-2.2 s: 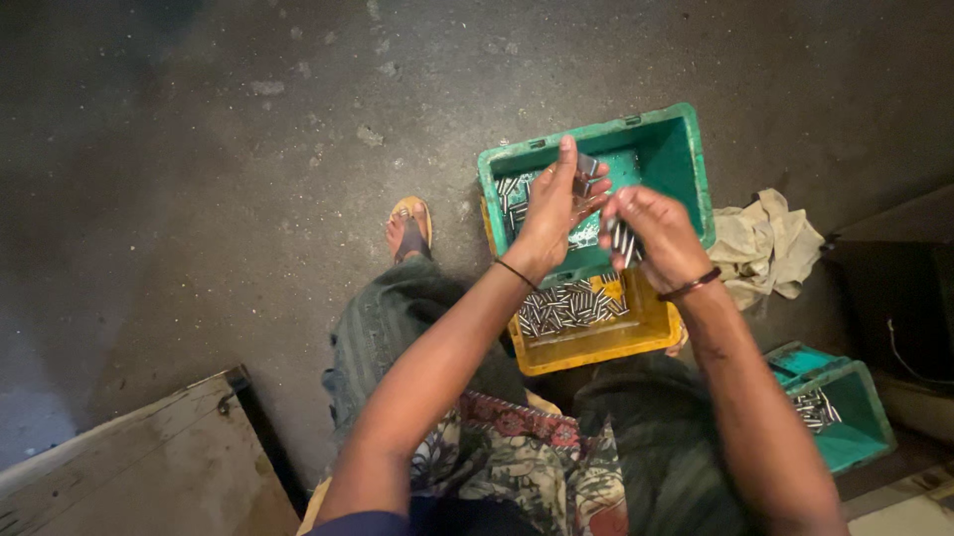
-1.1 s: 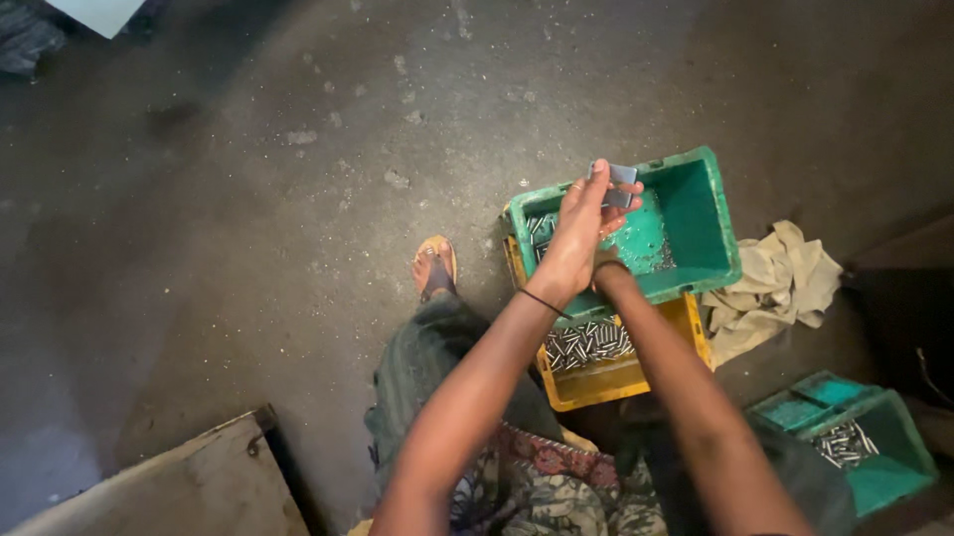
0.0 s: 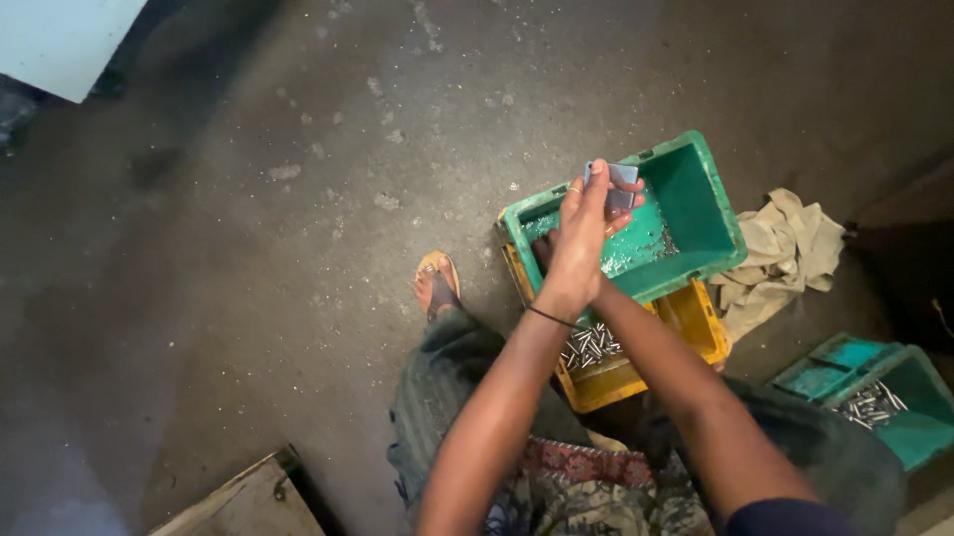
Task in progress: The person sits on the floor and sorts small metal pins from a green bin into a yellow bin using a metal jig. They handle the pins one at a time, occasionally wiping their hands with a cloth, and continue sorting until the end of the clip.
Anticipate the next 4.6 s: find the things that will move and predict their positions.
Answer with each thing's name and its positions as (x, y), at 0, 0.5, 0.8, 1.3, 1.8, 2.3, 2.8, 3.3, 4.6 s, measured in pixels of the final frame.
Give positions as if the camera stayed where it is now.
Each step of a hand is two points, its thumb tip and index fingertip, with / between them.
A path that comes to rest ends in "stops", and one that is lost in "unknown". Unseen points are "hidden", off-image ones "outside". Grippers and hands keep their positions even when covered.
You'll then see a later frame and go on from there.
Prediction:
slotted flat metal jig: (616, 185) (616, 190) (613, 185) (606, 184) (580, 176) (604, 205) (607, 208) (616, 211) (608, 229)
handful of steel pins: hidden hidden hidden hidden (602, 238) (617, 245) (607, 241) (613, 249) (618, 260)
left hand: (597, 160)/(624, 171) (596, 171)/(619, 181) (593, 171)/(616, 177) (586, 172)/(608, 175) (565, 177)/(575, 178) (593, 210)/(604, 213) (589, 205)/(607, 211) (594, 205)/(612, 219) (586, 207)/(621, 229)
right hand: (546, 247)/(538, 228) (554, 258)/(548, 241) (558, 263)/(553, 249) (560, 269)/(557, 257) (590, 255)/(592, 241) (615, 263)/(613, 232) (642, 259)/(636, 239) (652, 248)/(650, 233) (639, 263)/(634, 239)

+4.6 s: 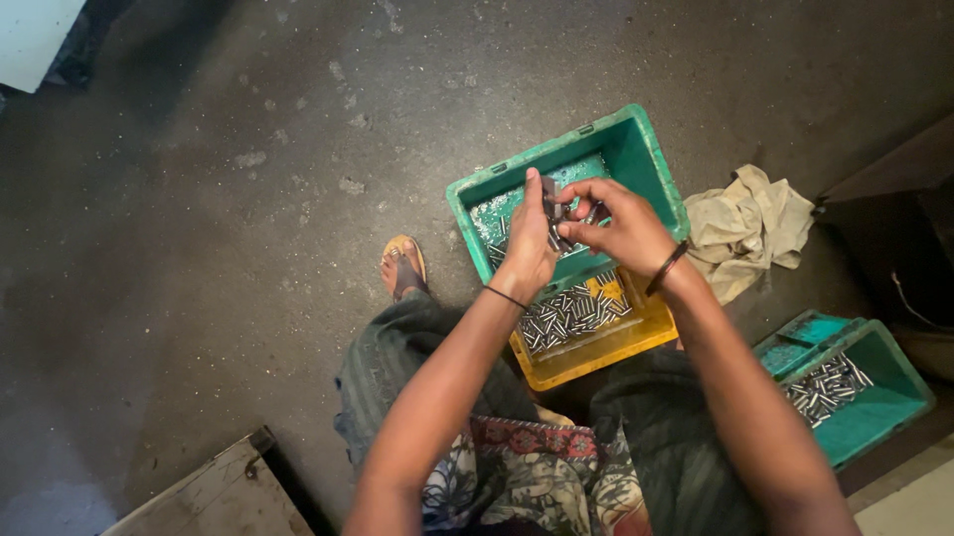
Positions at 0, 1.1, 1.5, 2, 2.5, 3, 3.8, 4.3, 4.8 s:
right hand: (571, 225)/(567, 203) (571, 214)/(562, 201) (566, 213)/(561, 200) (589, 186)/(579, 204) (561, 218)/(569, 206) (565, 220)/(568, 210) (589, 190)/(578, 192) (592, 183)/(574, 198) (553, 225)/(567, 184)

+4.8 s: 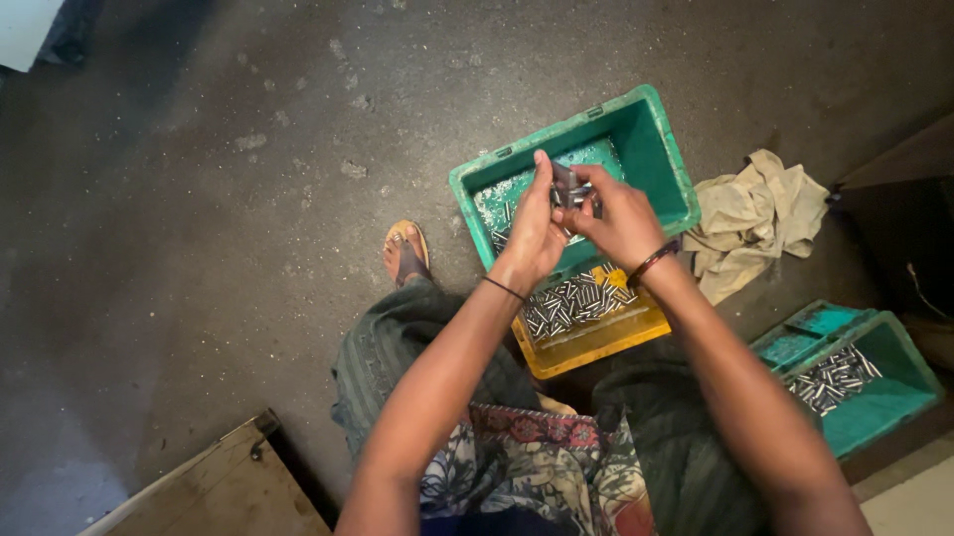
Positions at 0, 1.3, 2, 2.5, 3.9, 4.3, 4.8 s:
left hand: (537, 149)/(576, 173) (529, 146)/(595, 162) (525, 144)/(590, 158) (540, 141)/(575, 172) (530, 145)/(584, 157) (532, 141)/(593, 159) (536, 137)/(571, 164)
right hand: (557, 212)/(573, 170) (619, 162)/(608, 165) (592, 189)/(582, 177) (589, 178)/(577, 176) (573, 198)/(577, 180) (584, 199)/(583, 179) (584, 180)/(577, 172)

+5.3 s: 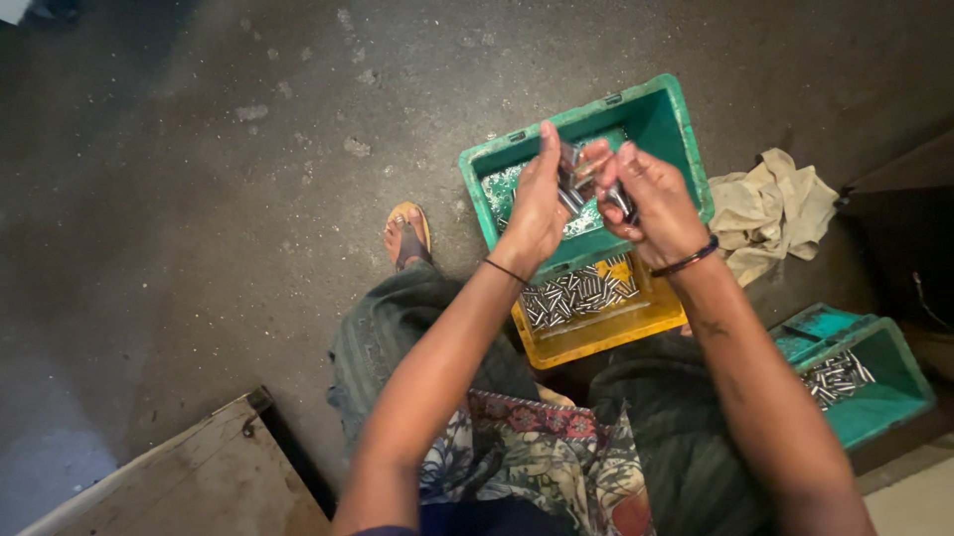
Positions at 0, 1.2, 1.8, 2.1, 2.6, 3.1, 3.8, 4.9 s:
handful of steel pins: (596, 198) (590, 186) (595, 189) (602, 189) (591, 188) (586, 190) (608, 199) (619, 173)
right hand: (633, 149)/(613, 179) (602, 175)/(598, 162) (587, 179)/(582, 164) (581, 179)/(583, 174) (605, 164)/(601, 174) (592, 183)/(586, 177) (615, 175)/(600, 175) (599, 175)/(594, 161)

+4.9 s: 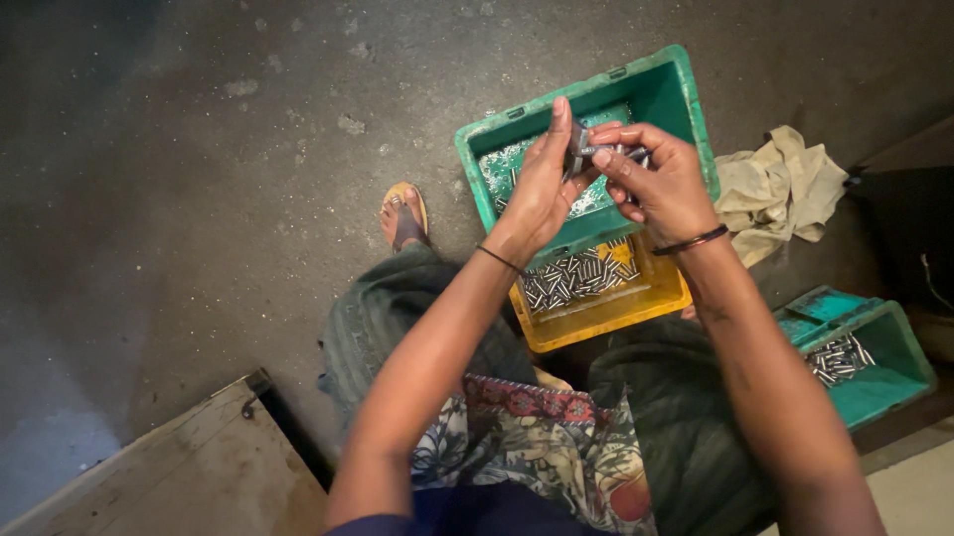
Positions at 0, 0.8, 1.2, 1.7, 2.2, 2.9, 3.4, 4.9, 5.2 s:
slotted flat metal jig: (577, 143) (581, 140) (568, 145) (578, 146) (577, 107) (572, 142) (575, 147) (584, 151) (567, 135)
handful of steel pins: (622, 156) (611, 184) (618, 170) (618, 176) (612, 169) (626, 158) (624, 163) (625, 190) (586, 262)
left hand: (553, 108)/(598, 130) (556, 98)/(632, 123) (544, 97)/(615, 121) (557, 103)/(610, 130) (547, 115)/(570, 121) (553, 97)/(593, 126) (565, 100)/(606, 129) (572, 104)/(607, 135) (546, 96)/(578, 123)
right hand: (601, 159)/(597, 144) (582, 164)/(582, 172) (600, 155)/(591, 141) (601, 152)/(594, 143) (589, 150)/(581, 151) (602, 162)/(612, 145) (610, 164)/(623, 148) (608, 156)/(597, 149) (583, 273)/(569, 274)

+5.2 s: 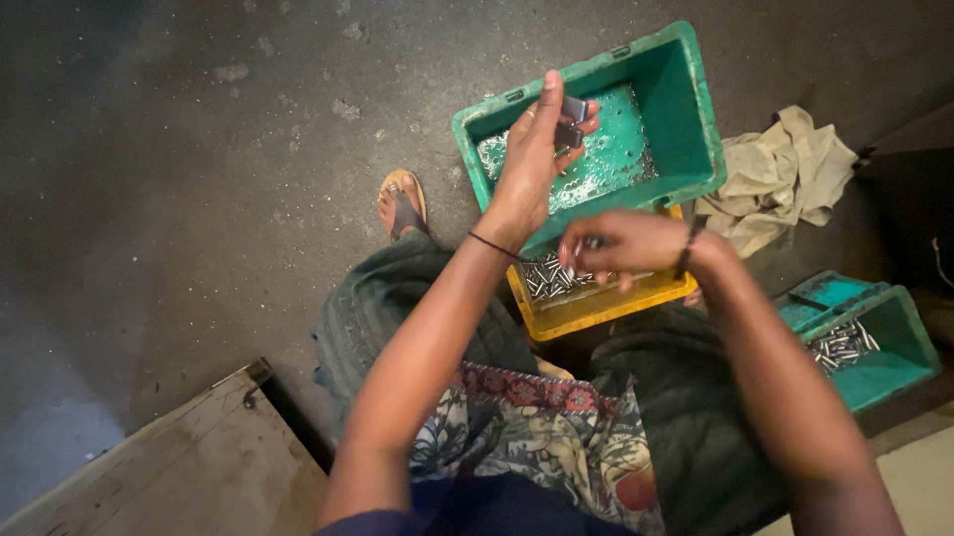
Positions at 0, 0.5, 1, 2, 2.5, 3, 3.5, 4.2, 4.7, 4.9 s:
slotted flat metal jig: (569, 122) (564, 97) (589, 59) (585, 37) (588, 32) (596, 30) (589, 27) (593, 30) (569, 45) (554, 64)
cluster of loose steel pins: hidden (481, 163) (481, 163) (481, 163) (481, 163) (481, 163) (481, 163) (497, 143) hidden hidden
left hand: (548, 81)/(580, 110) (563, 93)/(556, 99) (585, 59)/(588, 72) (579, 43)/(581, 54) (590, 36)/(595, 45) (597, 33)/(603, 41) (592, 31)/(599, 42) (595, 43)/(597, 51) (564, 46)/(577, 57) (549, 48)/(572, 56)
right hand: (583, 264)/(568, 265) (621, 141)/(626, 118) (579, 122)/(585, 97) (534, 148)/(535, 138) (521, 167)/(521, 153) (524, 180)/(514, 160) (597, 100)/(588, 91) (557, 139)/(558, 133) (561, 139)/(560, 139) (584, 152)/(591, 136)

